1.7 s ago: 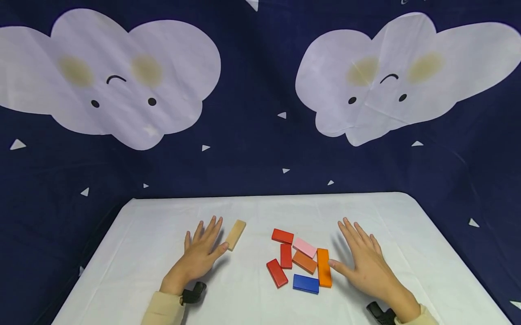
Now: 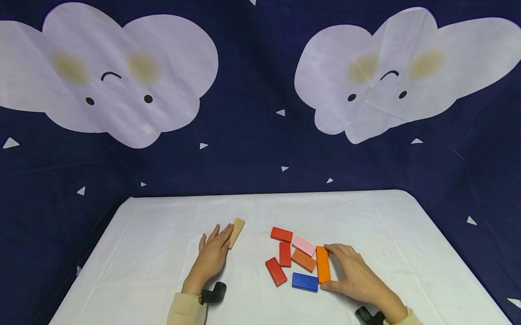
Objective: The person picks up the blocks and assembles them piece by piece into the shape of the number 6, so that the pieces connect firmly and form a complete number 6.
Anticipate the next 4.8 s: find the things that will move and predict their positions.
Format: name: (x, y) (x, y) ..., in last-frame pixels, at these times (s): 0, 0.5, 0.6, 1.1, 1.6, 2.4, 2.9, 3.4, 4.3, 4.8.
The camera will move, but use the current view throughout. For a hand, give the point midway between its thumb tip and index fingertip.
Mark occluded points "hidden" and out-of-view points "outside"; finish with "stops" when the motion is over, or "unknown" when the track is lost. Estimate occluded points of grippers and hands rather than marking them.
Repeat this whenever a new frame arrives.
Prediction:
long bright orange block: (323, 265) (324, 263) (324, 261) (323, 251) (317, 244) (298, 233) (289, 222) (278, 215) (266, 209) (261, 207)
right hand: (322, 265) (322, 264) (322, 262) (320, 252) (316, 246) (298, 233) (289, 223) (278, 216) (266, 209) (261, 207)

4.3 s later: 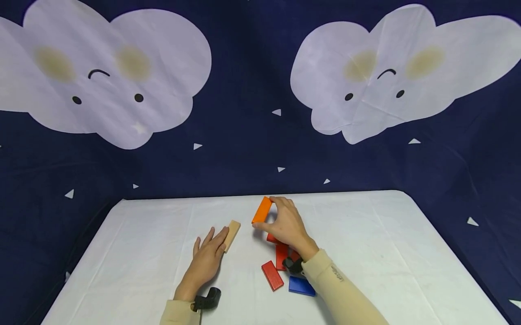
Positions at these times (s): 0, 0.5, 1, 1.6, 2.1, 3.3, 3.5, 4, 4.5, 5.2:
long bright orange block: (262, 211) (257, 209) (250, 209) stops
right hand: (263, 211) (257, 209) (251, 208) (245, 209) (246, 210) (250, 208) (250, 208) (251, 210) (259, 203) (284, 216)

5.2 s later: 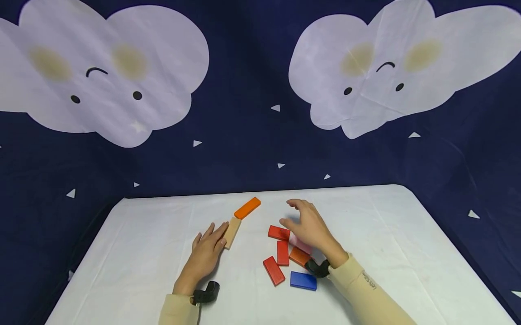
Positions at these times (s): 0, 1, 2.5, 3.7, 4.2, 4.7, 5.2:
red block: (274, 271) (273, 270) (265, 269) (233, 265) (226, 264) (223, 259) (222, 259)
left hand: (227, 232) (234, 214) (237, 216) unknown
right hand: (285, 212) (272, 268) (262, 272) (229, 266) (222, 265) (219, 262) (219, 262)

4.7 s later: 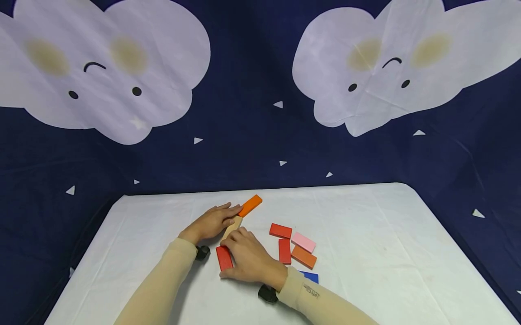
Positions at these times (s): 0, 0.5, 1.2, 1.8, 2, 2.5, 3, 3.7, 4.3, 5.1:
right hand: (220, 261) (220, 261) (221, 262) (224, 261) (224, 261) (232, 256) (270, 246) (283, 250) (282, 253) (279, 258)

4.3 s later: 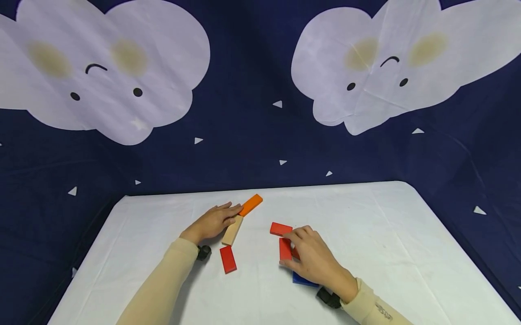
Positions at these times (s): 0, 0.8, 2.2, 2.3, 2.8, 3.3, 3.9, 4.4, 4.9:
red block: (286, 250) (282, 254) (257, 273) (255, 275) (250, 280) (248, 282) (245, 279) stops
right hand: (282, 252) (280, 256) (257, 274) (255, 276) (248, 282) (249, 283) (250, 280) stops

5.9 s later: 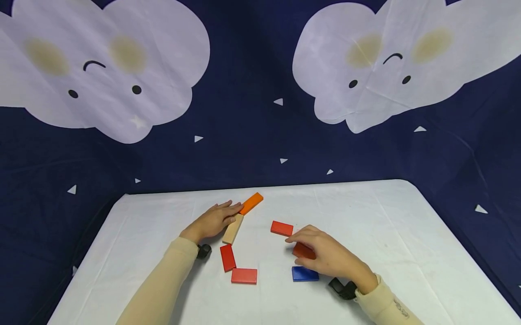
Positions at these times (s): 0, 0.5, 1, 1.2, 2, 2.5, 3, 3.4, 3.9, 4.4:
red block: (282, 228) (282, 228) (282, 228) (282, 228) (280, 229) (279, 229) (280, 230) (281, 238) (280, 247) (277, 257)
right hand: (292, 251) (298, 233) (288, 223) (284, 226) (281, 228) (279, 232) (280, 235) (280, 240) (278, 249) (277, 260)

